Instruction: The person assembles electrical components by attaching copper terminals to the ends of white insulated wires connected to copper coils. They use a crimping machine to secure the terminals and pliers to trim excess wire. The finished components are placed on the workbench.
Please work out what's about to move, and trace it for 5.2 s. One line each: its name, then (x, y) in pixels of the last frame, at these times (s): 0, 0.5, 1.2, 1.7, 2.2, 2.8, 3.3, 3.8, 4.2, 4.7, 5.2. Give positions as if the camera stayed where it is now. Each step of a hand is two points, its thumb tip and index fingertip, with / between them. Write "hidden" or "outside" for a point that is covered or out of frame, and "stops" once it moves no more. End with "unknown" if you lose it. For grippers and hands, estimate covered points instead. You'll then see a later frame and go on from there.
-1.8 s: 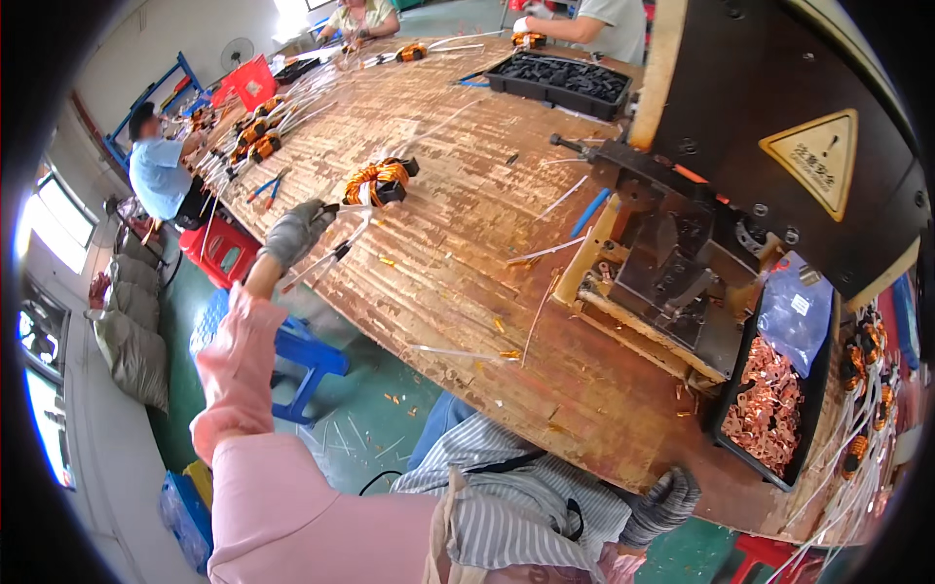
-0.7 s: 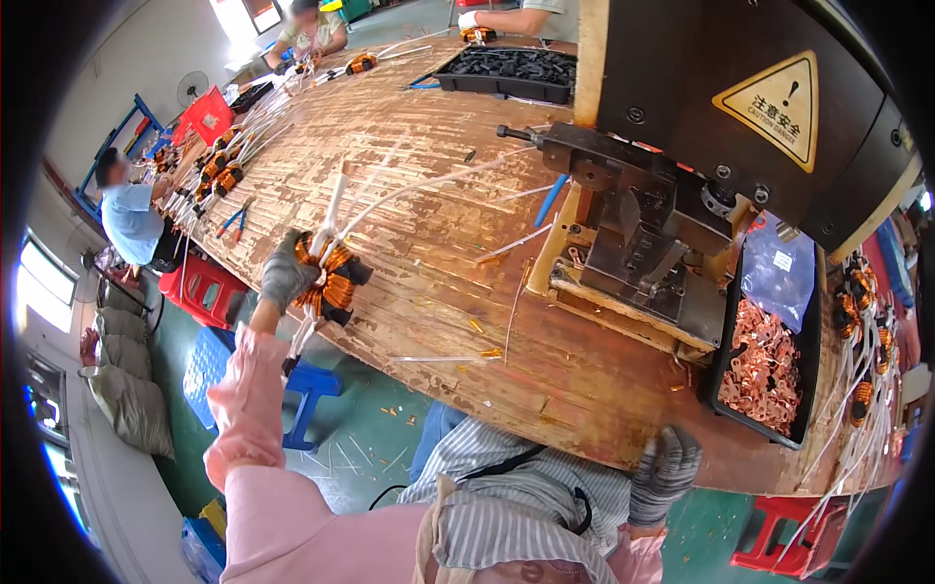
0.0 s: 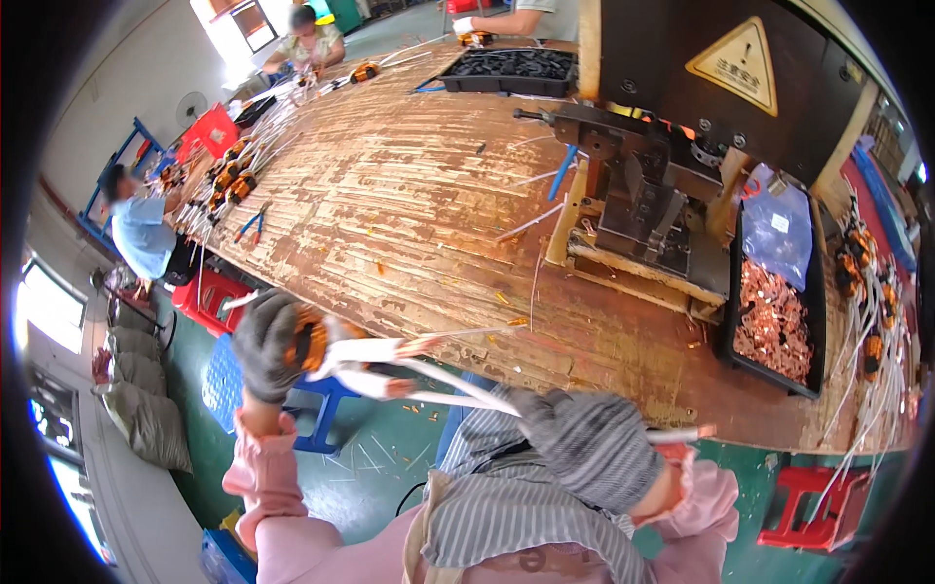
copper coil with white wires: (304, 343) (518, 279) (510, 264) (513, 264) (517, 301) (494, 291) (487, 300) (503, 264) (497, 220) (506, 215) (517, 218)
left hand: (307, 325)/(295, 306) (523, 275)/(542, 253) (569, 337)/(582, 312) (583, 390)/(613, 356) (475, 342)/(496, 321) (442, 342)/(486, 284) (445, 359)/(475, 285) (437, 296)/(492, 240) (449, 248)/(503, 199) (444, 254)/(501, 204) (466, 257)/(511, 213)
right hand: (535, 426)/(533, 399) (606, 442)/(619, 440) (669, 457)/(688, 441) (522, 287)/(534, 234) (504, 319)/(517, 248) (631, 393)/(649, 359) (688, 424)/(708, 384) (655, 360)/(669, 369) (764, 316)/(776, 306) (759, 312)/(768, 303) (764, 298)/(769, 298)

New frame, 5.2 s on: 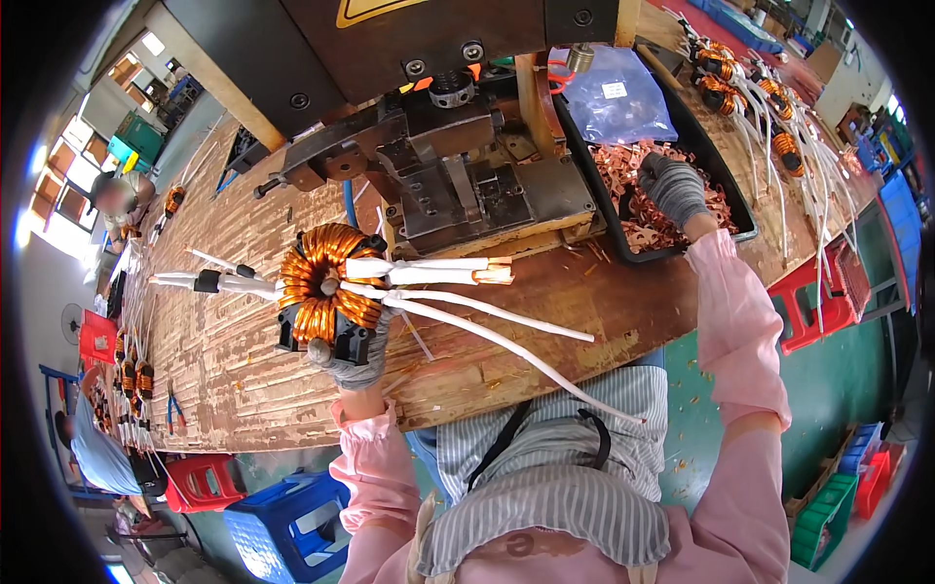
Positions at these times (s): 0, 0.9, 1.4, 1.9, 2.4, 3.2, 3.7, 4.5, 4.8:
copper coil with white wires: (332, 283) (321, 286) (323, 287) (320, 289) (295, 289) (293, 274) (294, 275) (294, 277) (288, 322)
copper ring terminal: hidden (506, 274) (501, 291) (499, 293) (484, 254) (474, 210) (470, 200) (453, 214) (490, 274)
left hand: (311, 356)/(326, 280) (299, 321)/(311, 283) (300, 327)/(305, 283) (284, 343)/(308, 279) (271, 351)/(294, 278) (266, 324)/(294, 254) (274, 343)/(290, 253) (276, 346)/(285, 261) (283, 377)/(292, 292)
right hand: (641, 171)/(647, 166) (539, 278)/(518, 255) (525, 292)/(508, 274) (522, 301)/(512, 279) (523, 252)/(510, 245) (496, 199)/(485, 195) (491, 186)/(483, 179) (659, 153)/(656, 146) (541, 344)/(540, 271)

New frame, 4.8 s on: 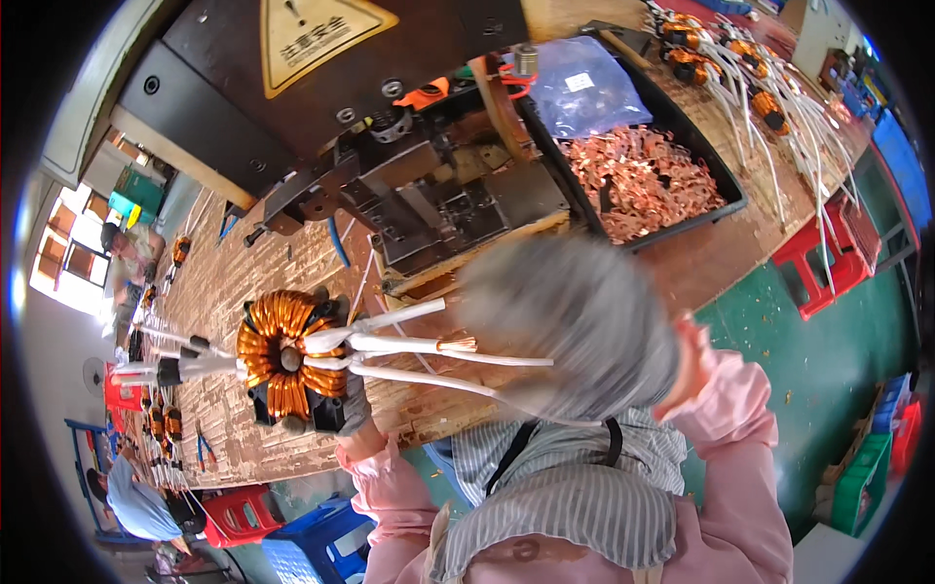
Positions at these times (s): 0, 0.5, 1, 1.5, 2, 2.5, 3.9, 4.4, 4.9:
copper coil with white wires: (292, 355) (336, 384) (322, 372) (312, 362) (312, 360) (309, 361) (291, 307) stops
copper ring terminal: (478, 285) (554, 379) (530, 352) (506, 325) (512, 341) (509, 344) (458, 278) stops
copper ring terminal: hidden hidden hidden hidden (478, 286) (472, 297) (441, 221) stops
left hand: (293, 406)/(293, 327) (331, 434)/(328, 365) unknown
right hand: (506, 352)/(491, 281) (513, 355)/(482, 325) (604, 195)/(619, 184) (622, 177)/(628, 169) (517, 262)/(515, 251) (504, 282)/(499, 272) (456, 205)/(451, 200) (476, 179)/(475, 176) (611, 143)/(612, 135)

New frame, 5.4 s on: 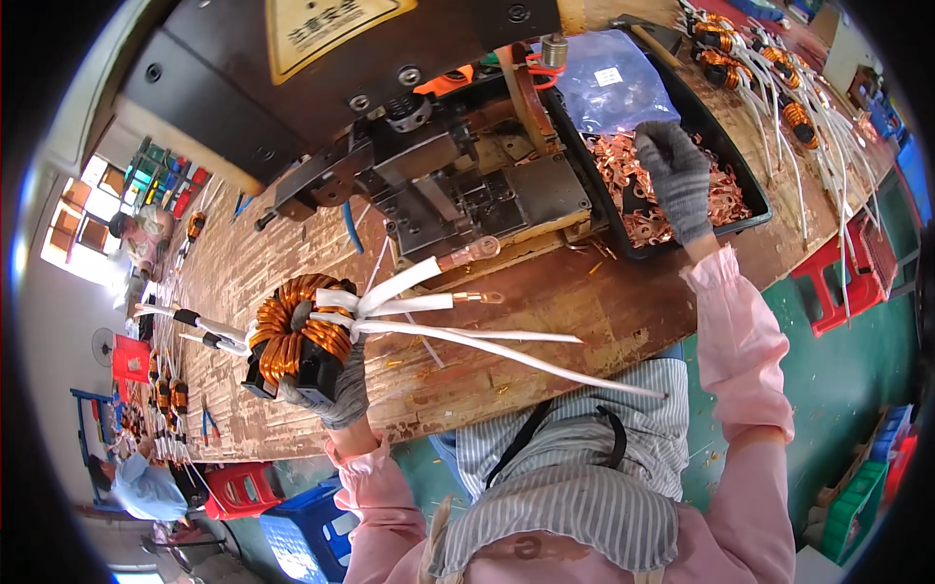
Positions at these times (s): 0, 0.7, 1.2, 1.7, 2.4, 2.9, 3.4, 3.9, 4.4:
copper coil with white wires: (302, 328) (329, 435) (362, 464) (837, 232) (898, 290) hidden hidden (842, 100) (829, 92)
copper ring terminal: (481, 298) hidden hidden hidden hidden hidden hidden hidden (863, 142)
copper ring terminal: (473, 253) hidden hidden hidden hidden hidden hidden hidden (863, 142)
left hand: (322, 344)/(306, 303) (333, 480)/(338, 402) (392, 499)/(388, 429) (733, 352)/(729, 247) (702, 359)/(707, 312) (682, 359)/(684, 311) (685, 369)/(673, 325) (714, 379)/(686, 341) (831, 380)/(816, 371)
right hand: (635, 144)/(635, 135) (518, 409)/(519, 391) (479, 473)/(460, 421) (790, 329)/(774, 327) (856, 318)/(847, 322) (887, 334)/(880, 335) unknown

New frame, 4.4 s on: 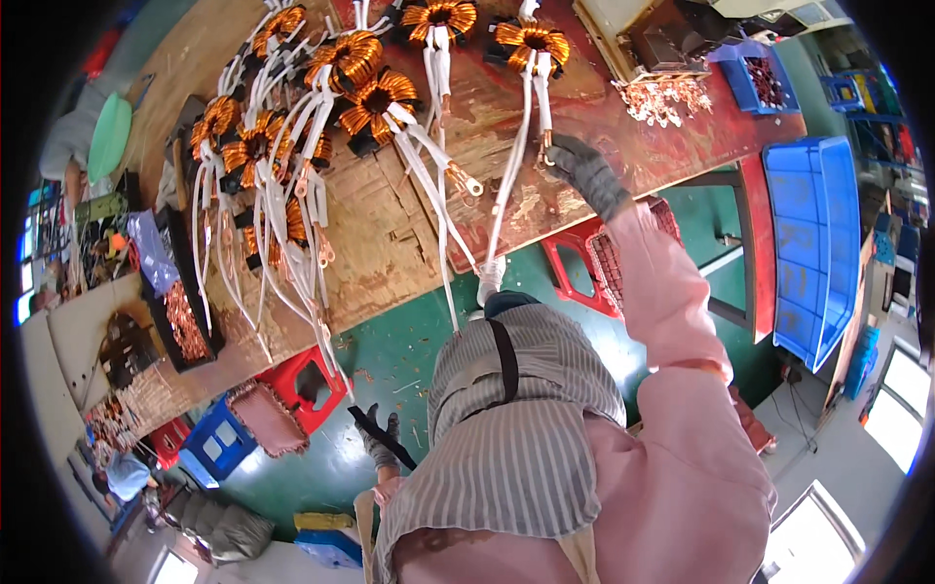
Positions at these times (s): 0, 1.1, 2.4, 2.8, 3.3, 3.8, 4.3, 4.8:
left hand: (394, 417)/(372, 405) (490, 315)/(486, 313) (565, 249)/(554, 249) (551, 229)/(539, 227) (527, 220)/(516, 213) (594, 182)/(603, 162) (578, 165)/(567, 149) (573, 163)/(568, 150)
right hand: (547, 145)/(544, 140) (622, 193)/(614, 164) (628, 198)/(620, 183) (629, 201)/(623, 189) (632, 191)/(632, 178) (730, 141)/(741, 134) (718, 137)/(729, 123) (716, 141)/(725, 130)

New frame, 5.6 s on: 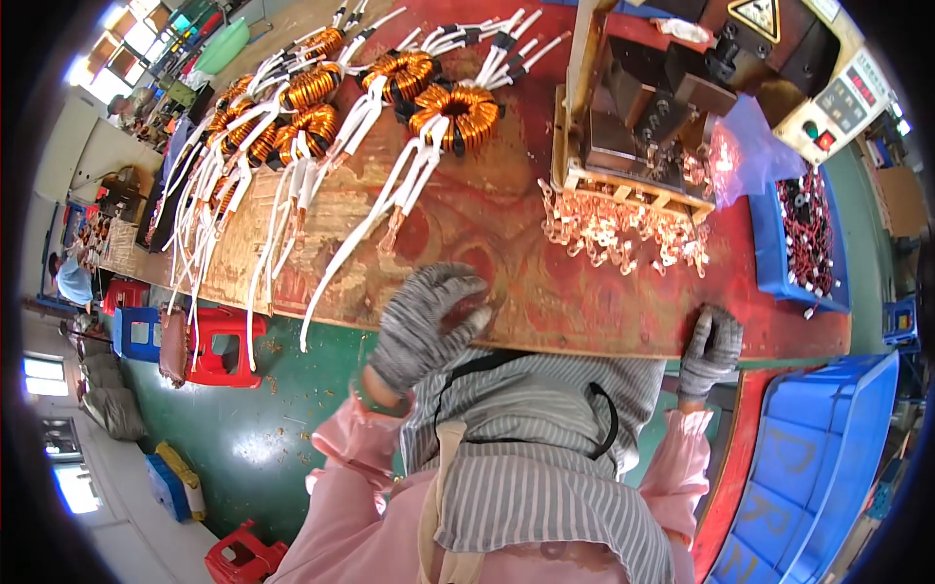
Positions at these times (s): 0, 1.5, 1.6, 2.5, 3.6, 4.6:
copper coil with white wires: (454, 115) (377, 147) (388, 138) (327, 135) (381, 151) (392, 146)
copper ring terminal: (387, 242) (354, 290) (365, 280) (523, 170) (502, 267) (490, 237)
copper ring terminal: (390, 244) (382, 288) (394, 280) (498, 205) (475, 296) (473, 259)
left hand: (475, 303)/(474, 272) (375, 127)/(373, 105) (391, 123)/(387, 101) (315, 148)/(296, 107) (435, 256)/(446, 201) (446, 241)/(433, 191)
right hand: (710, 317)/(710, 309) (488, 313)/(480, 291) (414, 308)/(391, 315) (532, 236)/(514, 218) (531, 275)/(510, 308) (625, 229)/(631, 221)

